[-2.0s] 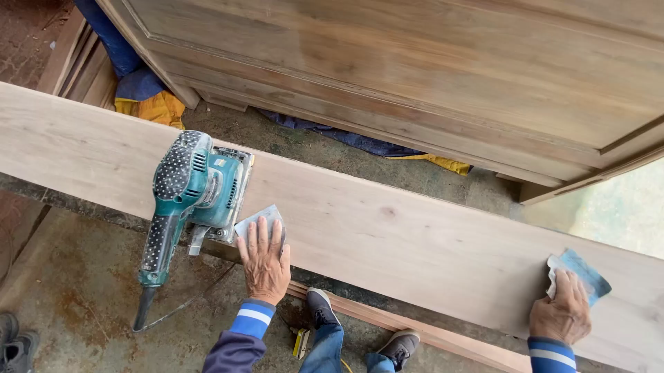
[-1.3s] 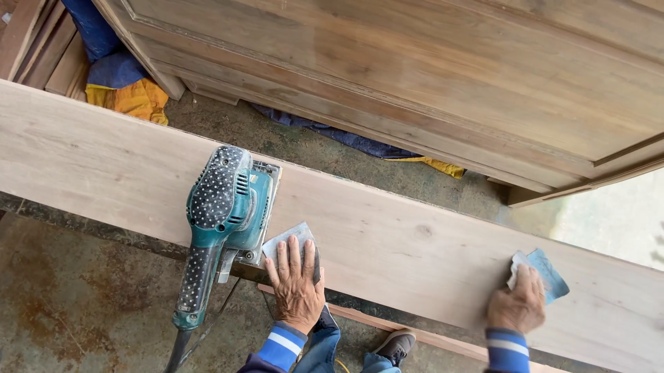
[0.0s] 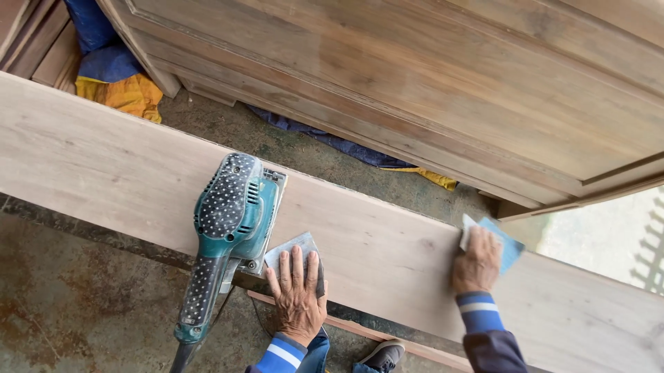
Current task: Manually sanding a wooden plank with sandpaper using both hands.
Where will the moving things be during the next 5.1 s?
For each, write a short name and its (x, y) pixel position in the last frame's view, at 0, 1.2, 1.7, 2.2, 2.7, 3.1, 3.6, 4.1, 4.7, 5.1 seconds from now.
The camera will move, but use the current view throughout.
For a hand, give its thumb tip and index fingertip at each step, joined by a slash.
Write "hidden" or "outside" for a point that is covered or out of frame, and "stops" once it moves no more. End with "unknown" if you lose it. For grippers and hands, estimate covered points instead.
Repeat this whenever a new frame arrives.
grey sandpaper sheet: (296, 261) (295, 256) (291, 258) (296, 261) (298, 256) (290, 276) (290, 277) (288, 279) (278, 275) (271, 278)
blue-backed folded sandpaper: (492, 243) (556, 264) (610, 281) (592, 283) (413, 276) (530, 298) (464, 262) (377, 248) (412, 287) (321, 261)
left hand: (326, 284)/(312, 254) (332, 266)/(310, 242) (319, 263)/(296, 246) (326, 266)/(299, 243) (333, 263)/(313, 242) (322, 297)/(308, 267) (313, 305)/(309, 269) (308, 310)/(306, 273) (289, 296)/(289, 267) (271, 296)/(278, 267)
right hand: (461, 239)/(466, 224) (538, 279)/(542, 259) (606, 293)/(601, 269) (581, 296)/(582, 274) (408, 298)/(407, 271) (501, 300)/(505, 282) (448, 278)/(444, 256) (366, 270)/(358, 248) (408, 308)/(395, 285) (303, 284)/(297, 259)

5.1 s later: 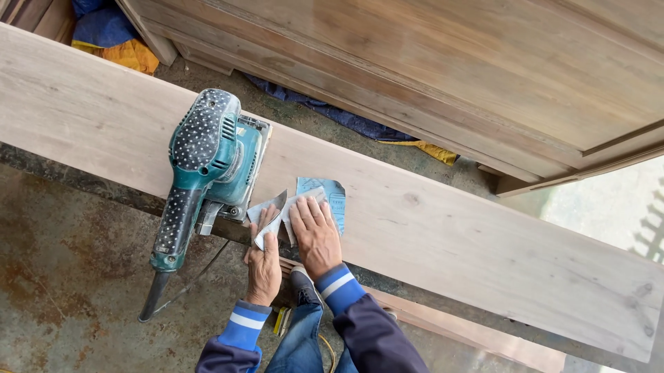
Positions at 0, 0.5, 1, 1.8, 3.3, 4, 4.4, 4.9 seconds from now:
blue-backed folded sandpaper: (316, 206) (403, 252) (450, 280) (309, 227) (483, 254) (486, 254) (394, 209) (454, 222)
left hand: (268, 232)/(274, 208) (273, 231)/(276, 206) (275, 232)/(279, 207) (264, 231)/(272, 207) (305, 238)/(283, 207) stops
right hand: (299, 228)/(293, 204) (400, 272)/(388, 248) (429, 291)/(426, 274) (301, 252)/(296, 228) (471, 276)/(469, 253) (469, 266)/(470, 248) (385, 230)/(381, 210) (452, 243)/(450, 234)

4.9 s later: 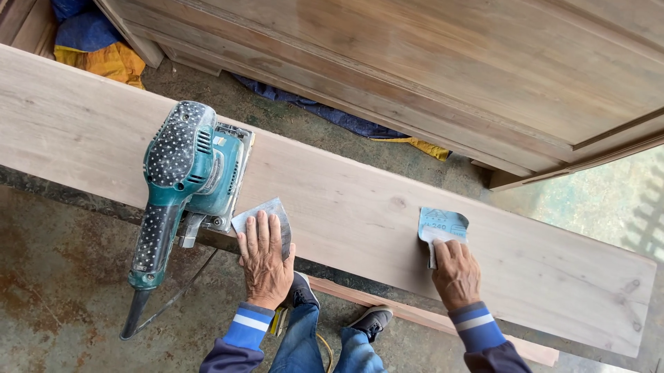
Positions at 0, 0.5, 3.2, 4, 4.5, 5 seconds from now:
grey sandpaper sheet: (264, 224) (264, 224) (491, 253) (283, 197) (278, 197) (279, 203)
blue-backed folded sandpaper: (442, 232) (301, 191) (573, 300) (328, 163) (317, 162) (451, 208)
left hand: (293, 247)/(273, 217) (294, 247)/(272, 217) (510, 287)/(502, 241) (310, 218)/(292, 188) (307, 223)/(286, 188) (307, 225)/(289, 193)
right hand: (441, 253)/(438, 244) (293, 211)/(296, 206) (540, 313)/(557, 294) (325, 185)/(315, 157) (311, 178)/(305, 147) (442, 233)/(440, 199)

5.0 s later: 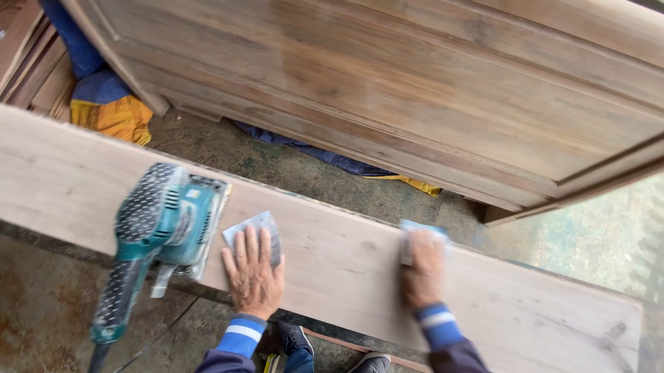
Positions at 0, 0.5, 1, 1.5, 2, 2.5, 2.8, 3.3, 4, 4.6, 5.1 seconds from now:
grey sandpaper sheet: (253, 237) (266, 240) (267, 239) (270, 246) (269, 245) (273, 247) (273, 245) (275, 245) (275, 246) (272, 247) (268, 246)
blue-backed folded sandpaper: (424, 240) (555, 282) (558, 278) (415, 267) (394, 291) (446, 310) (538, 345) (472, 344) (589, 366) (587, 338) (543, 314)
left hand: (281, 258)/(262, 228) (297, 259)/(273, 231) (295, 261)/(273, 235) (297, 265)/(274, 239) (298, 266)/(275, 239) (301, 266)/(278, 239) (301, 264)/(278, 237) (301, 263)/(279, 236) (302, 262)/(280, 236) (301, 265)/(278, 239) (298, 268)/(276, 239)
right hand: (417, 264)/(412, 231) (540, 297)/(542, 272) (554, 292)/(548, 266) (409, 288)/(403, 264) (402, 311)/(404, 282) (448, 328)/(452, 304) (534, 361)/(529, 337) (457, 361)/(466, 345) (551, 368)/(551, 346) (566, 348)/(573, 326) (532, 337)/(527, 305)

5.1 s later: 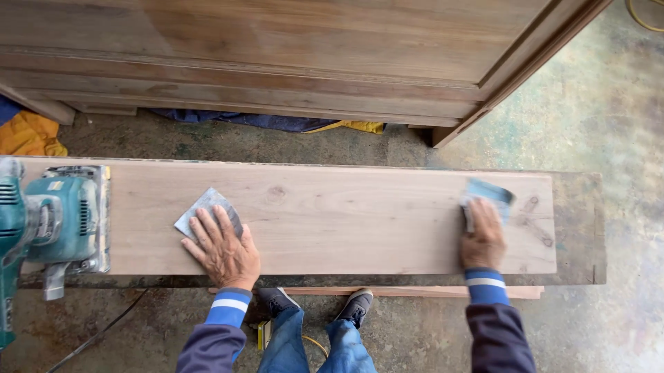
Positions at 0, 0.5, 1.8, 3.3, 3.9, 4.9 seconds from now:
grey sandpaper sheet: (209, 216) (147, 200) (143, 190) (143, 183) (137, 186) (244, 220)
blue-backed folded sandpaper: (487, 204) (254, 231) (365, 217) (171, 252) (207, 249) (477, 243)
left hand: (247, 229)/(215, 207) (179, 222)/(163, 190) (173, 216)/(157, 184) (159, 200)/(162, 178) (156, 210)/(156, 183) (272, 247)/(256, 216)
right hand: (482, 228)/(471, 201) (255, 257)/(231, 236) (348, 234)/(349, 216) (151, 289)/(130, 263) (205, 276)/(189, 251) (451, 238)/(459, 229)

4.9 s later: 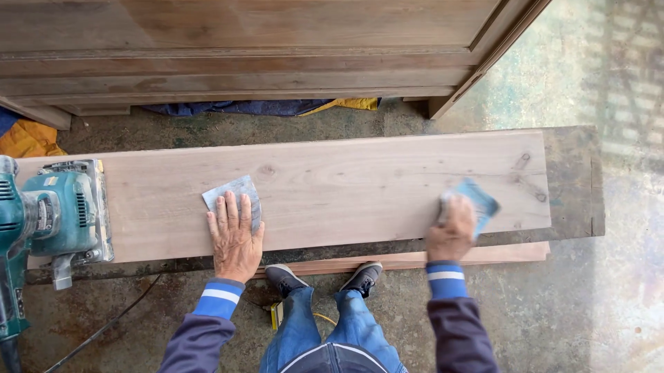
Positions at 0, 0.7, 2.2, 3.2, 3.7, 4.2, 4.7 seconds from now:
grey sandpaper sheet: (232, 202) (237, 200) (237, 198) (230, 203) (232, 203) (234, 203) (417, 201)
blue-backed folded sandpaper: (468, 207) (357, 228) (521, 214) (443, 192) (365, 190) (315, 213) (533, 204)
left hand: (263, 227)/(245, 197) (265, 225)/(248, 195) (265, 224)/(247, 194) (263, 227)/(243, 197) (263, 228)/(243, 197) (264, 228)/(245, 197) (426, 231)/(427, 196)
right hand: (443, 205)/(449, 195) (350, 248)/(340, 228) (500, 220)/(502, 205) (427, 206)/(425, 190) (363, 209)/(348, 190) (309, 237)/(296, 216) (512, 219)/(514, 197)

